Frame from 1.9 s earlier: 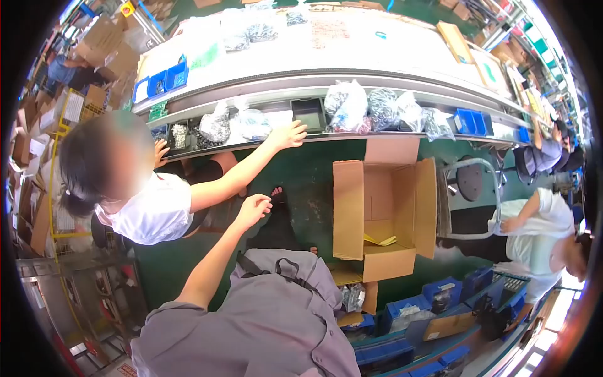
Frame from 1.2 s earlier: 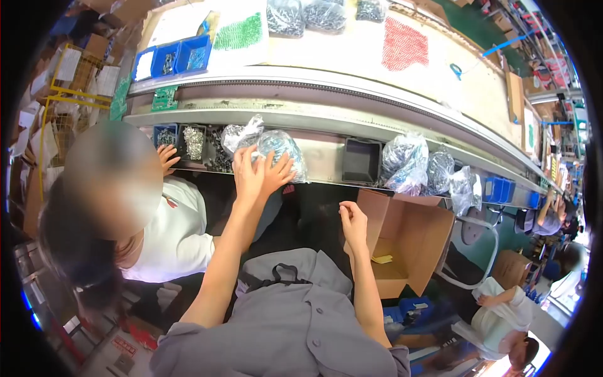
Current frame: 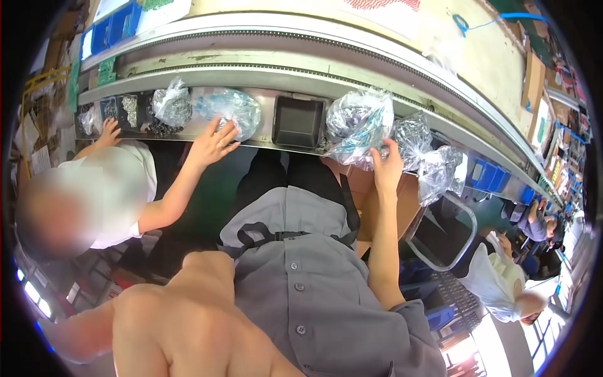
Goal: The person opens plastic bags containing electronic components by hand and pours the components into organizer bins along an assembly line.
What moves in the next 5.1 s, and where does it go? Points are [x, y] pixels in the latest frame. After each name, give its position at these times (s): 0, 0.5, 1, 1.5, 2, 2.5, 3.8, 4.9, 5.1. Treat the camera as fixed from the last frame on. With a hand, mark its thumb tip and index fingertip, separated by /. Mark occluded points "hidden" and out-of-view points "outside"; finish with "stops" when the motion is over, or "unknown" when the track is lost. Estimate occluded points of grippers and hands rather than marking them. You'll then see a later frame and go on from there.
labelled clear bag of blue components: [367, 130] [368, 132] [375, 128] [386, 148] [387, 149] [389, 146] [373, 140] stops
knotted bag of red components: [350, 156] [350, 156] [350, 156] [350, 156] [343, 155] [334, 171] [297, 138] [292, 128] [293, 126]
right hand: [373, 150]/[385, 141] [386, 154]/[392, 151] [359, 147]/[376, 144] [394, 173]/[400, 158] [393, 169]/[398, 150] [400, 164]/[404, 150] [309, 148]/[311, 143] [284, 152]/[293, 149] [285, 149]/[293, 151]

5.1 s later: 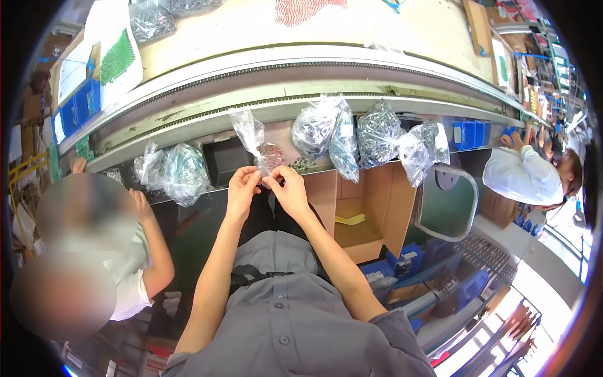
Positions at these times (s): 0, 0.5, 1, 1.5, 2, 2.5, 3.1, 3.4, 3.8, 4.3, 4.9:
labelled clear bag of blue components: [344, 144] [344, 144] [342, 141] [346, 141] [325, 146] stops
knotted bag of red components: [267, 156] [271, 161] [257, 170] stops
knotted bag of dark components: [314, 128] [314, 128] [314, 128] [323, 127] [289, 136] stops
bag of dark wire-lead components: [379, 135] [379, 135] [379, 135] [379, 135] [379, 135] [371, 141] [343, 146] [321, 145] [379, 189] [379, 200] [373, 203]
knotted bag of green components: [416, 154] [416, 154] [416, 154] [416, 154] [416, 154] [416, 154] [399, 149] [475, 177] [477, 194] [448, 177] [348, 119]
left hand: [256, 172]/[258, 170] [268, 173]/[271, 173] [250, 174]/[243, 161] [322, 133]/[314, 113] [285, 144]/[275, 130] [343, 169]/[349, 129] [326, 151]/[321, 130] [298, 144]/[290, 139] [368, 187]/[371, 185] [357, 218]/[363, 187] [366, 211]/[365, 183]
right hand: [265, 180]/[273, 179] [285, 170]/[286, 163] [339, 161]/[345, 154] [352, 165]/[357, 161] [403, 151]/[413, 130] [350, 177]/[354, 172] [404, 157]/[407, 150] [494, 179]/[492, 175] [509, 208]/[508, 203] [474, 182]/[472, 177] [429, 92]/[423, 91]

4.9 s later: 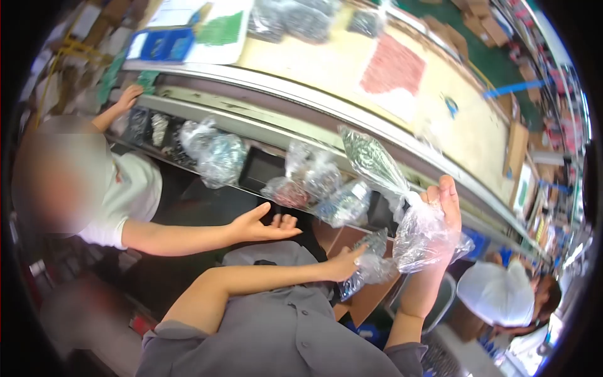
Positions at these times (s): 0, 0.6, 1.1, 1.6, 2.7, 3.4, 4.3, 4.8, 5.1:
large clear bag of blue component packets: [221, 159] [221, 159] [221, 159] [221, 159] [221, 159] [225, 158] [207, 149] [251, 172] [261, 167]
knotted bag of red components: [287, 191] [287, 191] [287, 191] [287, 191] [287, 191] [287, 191] [316, 208] [359, 200] [357, 214]
bag of dark wire-lead components: [366, 263] [364, 245] [356, 250] [264, 206] [400, 222] [390, 217] stops
knotted bag of green components: [391, 184] [271, 170] [175, 145] hidden hidden [107, 99] stops
left hand: [356, 268]/[365, 245] [353, 253]/[357, 225] [349, 245]/[349, 215] [241, 206]/[247, 195] [342, 245]/[349, 235] [210, 152]/[205, 157] [184, 156]/[191, 156] [226, 174]/[231, 175] [247, 171]/[253, 172]
right hand: [446, 188]/[442, 186] [285, 128]/[277, 127] [178, 145]/[172, 137] [421, 210]/[416, 203] [399, 227]/[411, 220] [341, 211]/[349, 203] [335, 216]/[338, 216] [370, 214]/[382, 203] [267, 199]/[274, 190]

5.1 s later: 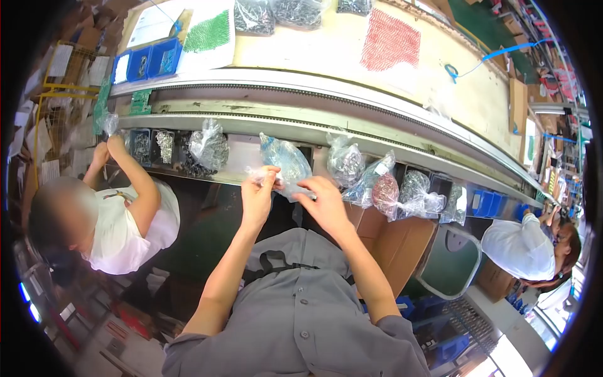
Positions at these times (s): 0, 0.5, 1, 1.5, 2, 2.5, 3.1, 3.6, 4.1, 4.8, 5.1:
left hand: [273, 172]/[279, 171] [287, 184]/[281, 175] [290, 176]/[288, 176] [279, 178]/[279, 177] [278, 170]/[280, 163] [288, 170]/[291, 163] [286, 166]/[289, 158] [286, 167]/[287, 160] [285, 173]/[282, 169] [276, 160]/[274, 152] [279, 160]/[281, 154]
right hand: [299, 196]/[303, 185] [302, 170]/[300, 173] [293, 189]/[295, 184] [289, 176]/[290, 172] [304, 162]/[295, 163] [301, 163]/[312, 159] [292, 169]/[294, 165] [292, 168]/[294, 165] [297, 167]/[297, 165] [286, 155]/[286, 153] [285, 157]/[285, 155]

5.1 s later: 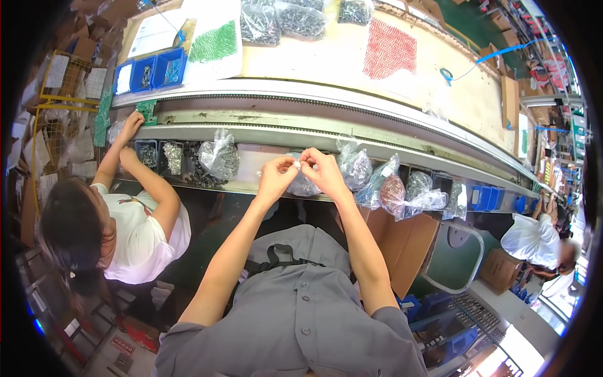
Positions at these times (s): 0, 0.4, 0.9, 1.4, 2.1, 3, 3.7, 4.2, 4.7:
large clear bag of blue component packets: [301, 176] [300, 175] [298, 176] [297, 176] [300, 176] [300, 176] [321, 174] stops
right hand: [303, 164]/[303, 162] [302, 165]/[303, 159] [300, 167]/[302, 163] [296, 168]/[296, 159] [303, 163]/[308, 164] [305, 167]/[303, 157] [300, 169]/[302, 163] [302, 172]/[302, 167] [303, 177]/[305, 173]

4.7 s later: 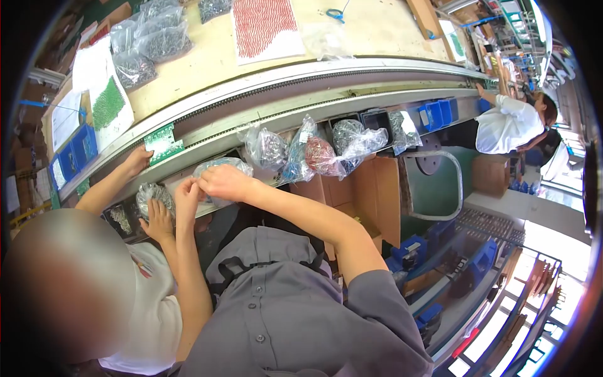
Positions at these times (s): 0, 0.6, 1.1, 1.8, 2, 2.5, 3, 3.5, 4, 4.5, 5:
large clear bag of blue component packets: [224, 176] [228, 173] [217, 175] [212, 177] [216, 179] [225, 188] [336, 150] [331, 138] [330, 135] [338, 126] [338, 126]
small labelled packet of blue resistors: hidden hidden hidden hidden hidden hidden hidden hidden hidden [295, 158] [256, 184]
left hand: [198, 181]/[203, 182] [201, 181]/[205, 184] [202, 181]/[204, 179] [210, 186]/[214, 189] [209, 188]/[216, 194] [191, 202]/[188, 206] [307, 141]/[303, 138] [303, 138]/[300, 134] [310, 128]/[302, 129] [284, 147]/[294, 136] [232, 177]/[258, 159]
right hand: [207, 187]/[208, 182] [209, 181]/[209, 176] [220, 192]/[224, 187] [217, 193]/[225, 188] [234, 166]/[238, 165] [259, 168]/[256, 163] [362, 127]/[364, 123] [345, 128]/[346, 121] [337, 129]/[341, 128] [291, 137]/[291, 138] [276, 200]/[279, 187]

